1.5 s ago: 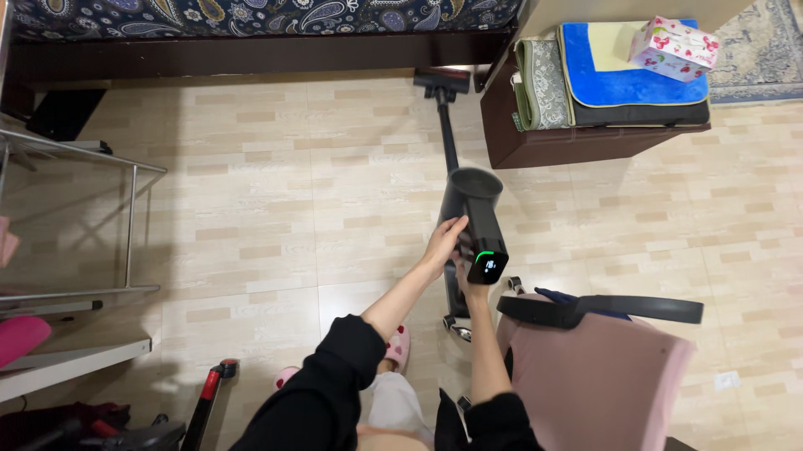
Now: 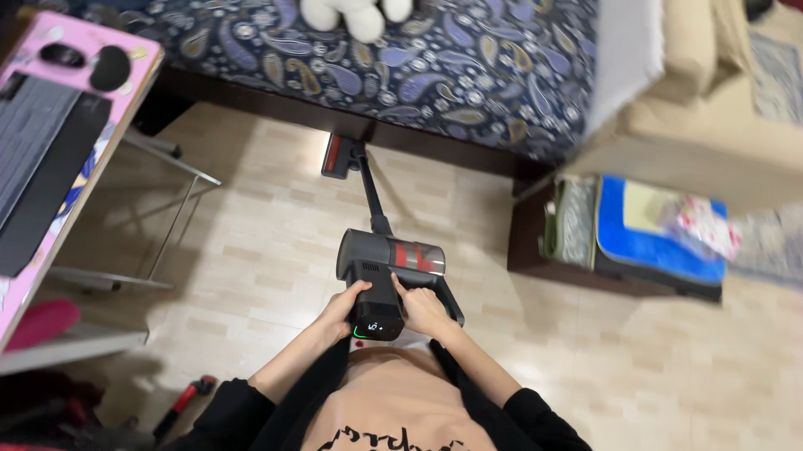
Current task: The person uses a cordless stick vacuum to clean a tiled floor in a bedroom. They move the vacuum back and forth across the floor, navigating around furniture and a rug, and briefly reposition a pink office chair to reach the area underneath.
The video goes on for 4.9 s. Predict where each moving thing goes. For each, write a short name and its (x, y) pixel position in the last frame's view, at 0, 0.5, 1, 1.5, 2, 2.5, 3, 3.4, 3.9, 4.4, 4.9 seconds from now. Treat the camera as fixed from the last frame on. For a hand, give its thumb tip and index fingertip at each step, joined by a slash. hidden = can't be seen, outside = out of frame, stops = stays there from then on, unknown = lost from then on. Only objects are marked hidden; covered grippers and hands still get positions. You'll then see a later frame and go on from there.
dark gray cordless stick vacuum: (383, 256) (352, 253) (365, 217) (417, 200) (376, 172) (364, 182) (391, 180) (419, 187) (459, 195) (411, 223) (371, 216)
left hand: (367, 283)/(375, 291) (365, 285)/(348, 289) (403, 306)/(393, 302) (442, 268)/(435, 262) (429, 268)/(424, 262) (434, 258)/(429, 255) (433, 261)/(429, 257) (438, 239)/(435, 233) (476, 206)/(484, 203) (440, 215)/(445, 218) (408, 204)/(384, 227)
right hand: (407, 314)/(396, 273) (394, 301)/(379, 256) (386, 262)/(391, 258) (443, 231)/(452, 230) (406, 205)/(415, 203) (405, 204)/(402, 201) (420, 216)/(423, 205) (466, 220)/(471, 218) (516, 208)/(477, 188) (464, 238)/(436, 218) (405, 244)/(409, 240)

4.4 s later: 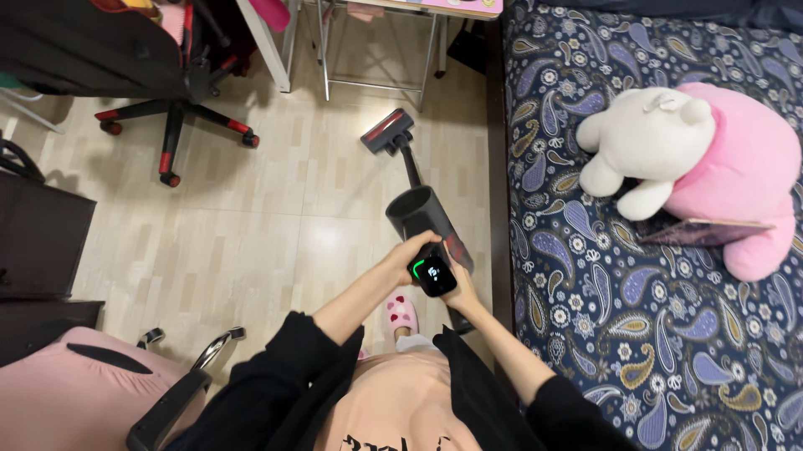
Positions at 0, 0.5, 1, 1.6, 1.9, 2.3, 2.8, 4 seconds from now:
dark gray cordless stick vacuum: (422, 218) (417, 185) (413, 173) (397, 188) (384, 174) (375, 163) (384, 165) (401, 152)
left hand: (438, 237)/(440, 247) (436, 204)/(412, 201) (424, 194)/(406, 195) (413, 210)/(399, 218) (381, 198)/(382, 206) (362, 198)/(369, 202) (355, 186)/(368, 197) (408, 141)/(419, 155)
right hand: (433, 280)/(441, 244) (408, 233)/(414, 236) (403, 228)/(409, 224) (412, 250)/(415, 224) (407, 228)/(405, 187) (394, 203)/(385, 174) (405, 218)/(406, 176) (404, 219)/(409, 227)

